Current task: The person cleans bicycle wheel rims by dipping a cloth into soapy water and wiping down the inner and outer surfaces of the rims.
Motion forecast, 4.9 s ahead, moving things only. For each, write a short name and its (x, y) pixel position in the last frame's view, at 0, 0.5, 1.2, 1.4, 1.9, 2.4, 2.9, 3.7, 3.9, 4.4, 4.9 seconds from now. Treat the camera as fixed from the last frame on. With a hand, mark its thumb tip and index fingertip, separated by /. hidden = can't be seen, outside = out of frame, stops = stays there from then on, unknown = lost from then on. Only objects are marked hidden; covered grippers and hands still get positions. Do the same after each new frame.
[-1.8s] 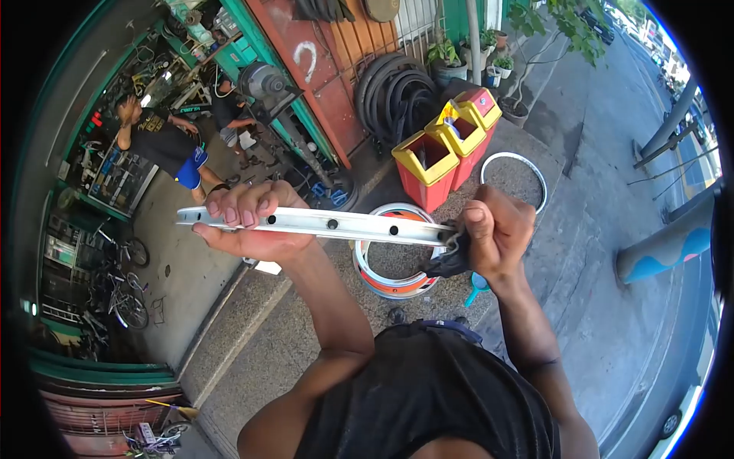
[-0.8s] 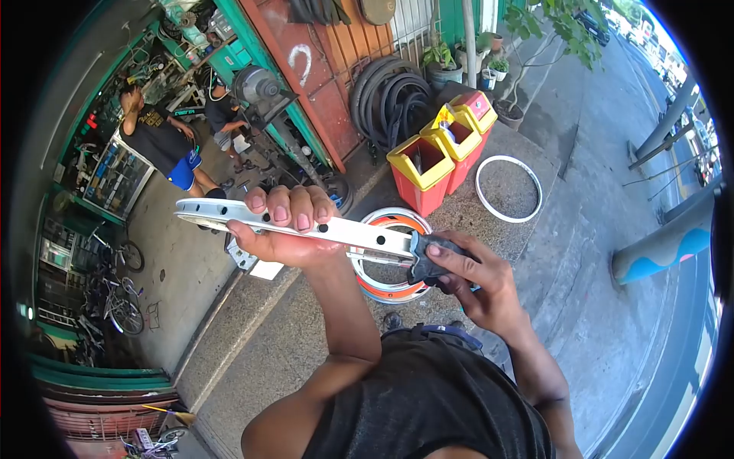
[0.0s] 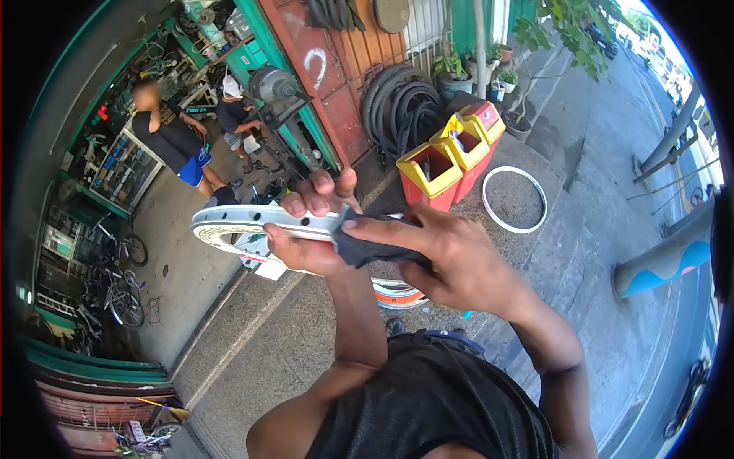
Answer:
white Powerplay bicycle rim: (304, 235) (290, 246) (337, 240) (335, 224) (359, 225) (368, 219) (376, 220) (382, 239) (376, 233) (371, 234) (360, 229)
dark cleaning cloth: (373, 243) (394, 256) (434, 270) (432, 261) (461, 271) (438, 264) (444, 269) (475, 295) (474, 292) (443, 274) (444, 291)
left hand: (255, 233)/(292, 214) (307, 243)/(369, 215) (362, 227)/(387, 220) (359, 210)/(385, 194) (317, 185)/(342, 187) (327, 165)/(355, 172) (335, 173)/(361, 181) (309, 185)/(332, 187) (323, 189)/(351, 191) (338, 174)/(369, 169) (303, 188)/(331, 191)
right hand: (415, 268)/(366, 232) (423, 275)/(375, 231) (454, 291)/(414, 242) (453, 283)/(418, 237) (469, 287)/(446, 244) (446, 280)/(428, 225) (458, 293)/(445, 252) (486, 312)/(471, 275) (484, 306)/(468, 270) (452, 287)/(441, 238) (452, 305)/(446, 278)

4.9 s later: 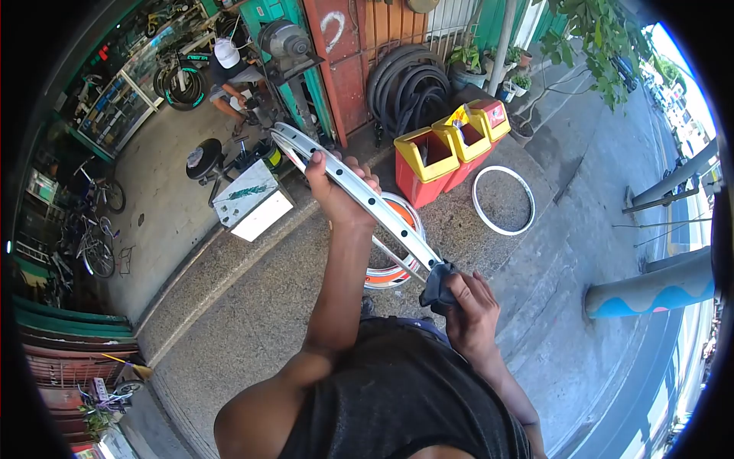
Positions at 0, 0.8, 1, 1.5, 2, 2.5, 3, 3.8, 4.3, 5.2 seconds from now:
white Powerplay bicycle rim: (364, 209) (348, 206) (339, 200) (337, 212) (362, 225) (361, 218) (362, 231) (346, 226) (366, 223) (407, 193)
dark cleaning cloth: (439, 289) (458, 307) (455, 293) (439, 275) (498, 264) (467, 282) (500, 261) (451, 258) (438, 255) (433, 266)
left hand: (306, 153)/(338, 161) (337, 166)/(363, 176) (360, 177)/(363, 175) (369, 182)/(363, 181) (398, 182)/(391, 173) (404, 173)/(401, 166) (401, 181)/(395, 172) (405, 183)/(396, 175) (343, 163)/(364, 166) (399, 161)/(411, 173)
right hand: (444, 304)/(445, 277) (473, 298)/(465, 265) (467, 281)/(455, 250) (467, 277)/(462, 245) (524, 263)/(523, 255) (492, 287)/(490, 265) (521, 265)/(525, 246) (476, 292)/(464, 246) (473, 283)/(455, 244) (453, 291)/(433, 258)

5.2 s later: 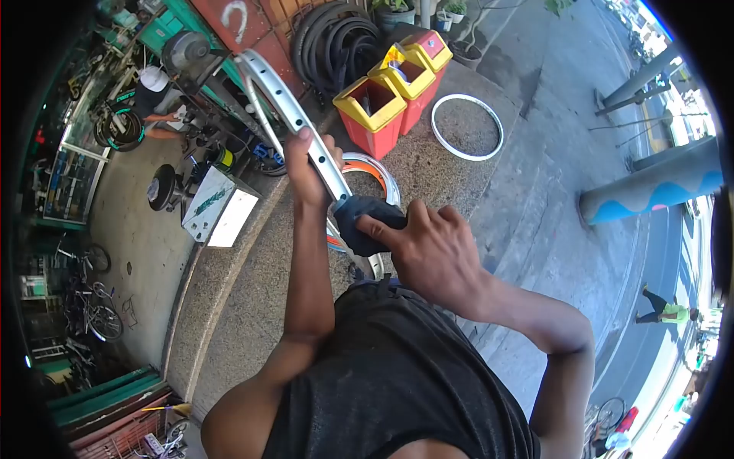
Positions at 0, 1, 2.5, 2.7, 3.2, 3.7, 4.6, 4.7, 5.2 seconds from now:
white Powerplay bicycle rim: (312, 155) (376, 225) (358, 182) (329, 178) (323, 161) (341, 172) (337, 217) (336, 212) (365, 201)
dark cleaning cloth: (367, 224) (348, 281) (392, 56) (410, 36) outside outside outside outside (344, 20)
left hand: (294, 125)/(316, 132) (361, 204)/(383, 223) (269, 319)/(304, 267) (230, 356)/(286, 268) (207, 375)/(262, 301) (203, 351)/(256, 273) (226, 360)/(272, 283) (228, 353)/(276, 280) (260, 315)/(310, 247)
right hand: (400, 245)/(364, 216) (379, 276)/(353, 266) (394, 82)/(409, 45) (419, 35)/(418, 27) (375, 20)/outside outside outside outside (374, 5)/(379, 32)

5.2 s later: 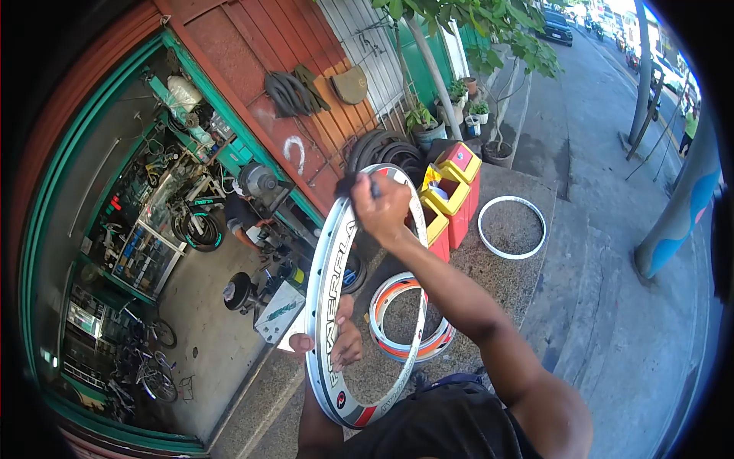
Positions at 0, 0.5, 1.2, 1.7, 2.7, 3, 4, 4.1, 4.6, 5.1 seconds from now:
white Powerplay bicycle rim: (367, 296) (382, 301) (382, 308) (398, 325) (398, 291) (412, 307) (454, 314) (457, 324) (471, 331) (454, 320)
dark cleaning cloth: (350, 185) (401, 182) (425, 241) (411, 300) (400, 316) (430, 297) (455, 309) (460, 308) (455, 356) (465, 341)
left hand: (300, 349)/(335, 320) (324, 368)/(356, 334) (333, 408)/(364, 350) (387, 395)/(387, 364) (410, 345)/(403, 330) (405, 356)/(404, 346) (416, 357)/(416, 351) (414, 357)/(414, 353) (430, 355)/(430, 350) (428, 348)/(425, 343)
right hand: (364, 171)/(373, 187) (408, 170)/(407, 181) (441, 211)/(431, 219) (412, 262)/(396, 273) (403, 318)/(412, 309) (423, 282)/(425, 278) (446, 322)/(450, 321) (454, 326)/(457, 325) (461, 332)/(463, 331) (436, 331)/(443, 329)

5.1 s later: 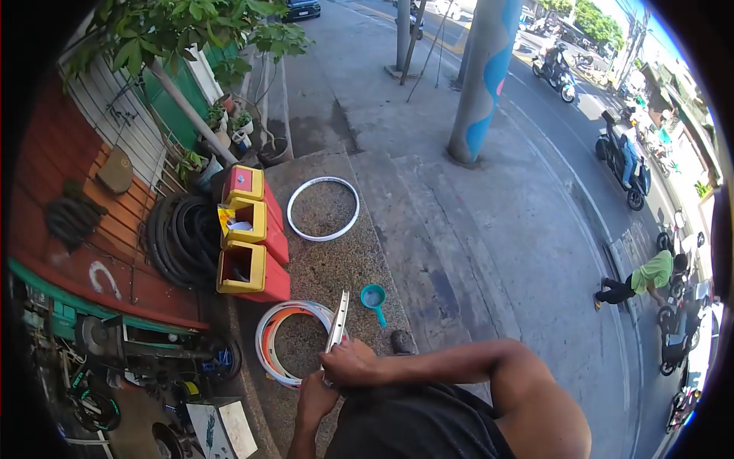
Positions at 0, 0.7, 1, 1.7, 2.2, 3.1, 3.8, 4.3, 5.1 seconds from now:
white Powerplay bicycle rim: (336, 342) (338, 358) (334, 359) (328, 373) (332, 377) (290, 407) (313, 407) (306, 400) (320, 418)
dark cleaning cloth: (361, 351) (356, 326) (362, 344) (354, 332) (312, 348) (311, 347) (301, 354) (312, 401) (317, 377)
left hand: (339, 381)/(332, 377) (341, 388)/(334, 382) (335, 396)/(333, 383) (333, 414)/(329, 411) (354, 420)/(342, 401) (324, 431)/(308, 418) (357, 436)/(344, 425) (350, 438)/(337, 423) (356, 437)/(342, 423)
right hand: (331, 364)/(335, 357) (343, 317)/(346, 312) (337, 336)/(340, 327) (331, 325)/(337, 317) (321, 317)/(302, 333) (281, 343)/(280, 339) (289, 365)/(291, 354) (309, 402)/(303, 394) (296, 387)/(290, 379)

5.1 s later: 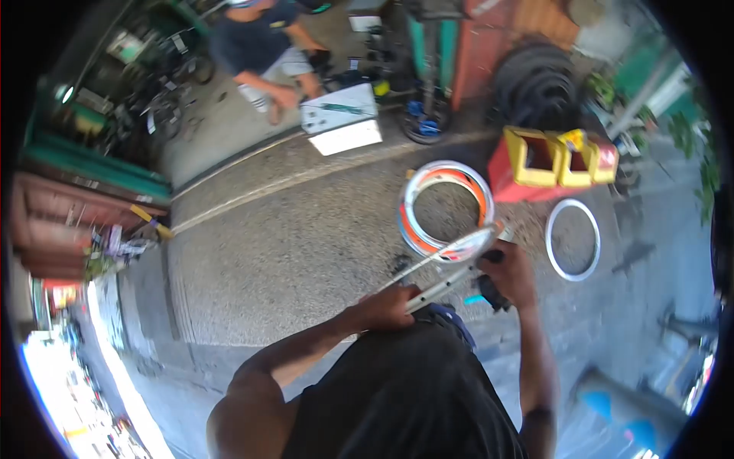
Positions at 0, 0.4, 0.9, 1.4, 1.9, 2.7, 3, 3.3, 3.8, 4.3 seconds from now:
white Powerplay bicycle rim: (436, 279) (423, 277) (426, 278) (430, 280) (439, 280) (458, 276) (463, 283) (466, 279) (478, 284) (493, 274)
dark cleaning cloth: (493, 287) (495, 274) (503, 268) (504, 272) (507, 278) (473, 302) (528, 269) (498, 289) (542, 284) (528, 254)
left hand: (408, 316)/(423, 297) (414, 320)/(416, 301) (417, 319)/(418, 301) (415, 319)/(421, 300) (412, 318)/(422, 300) (423, 315)/(432, 292) (421, 312)/(434, 295) (424, 314)/(431, 296) (414, 315)/(427, 296) (402, 312)/(422, 293)
right hand: (483, 260)/(487, 250) (489, 246)/(491, 238) (495, 240)/(500, 237) (500, 242)/(507, 241) (502, 251)/(507, 249) (475, 278)/(482, 271) (528, 258)/(531, 255) (497, 277)/(502, 271) (546, 263)/(548, 262) (568, 255)/(555, 250)

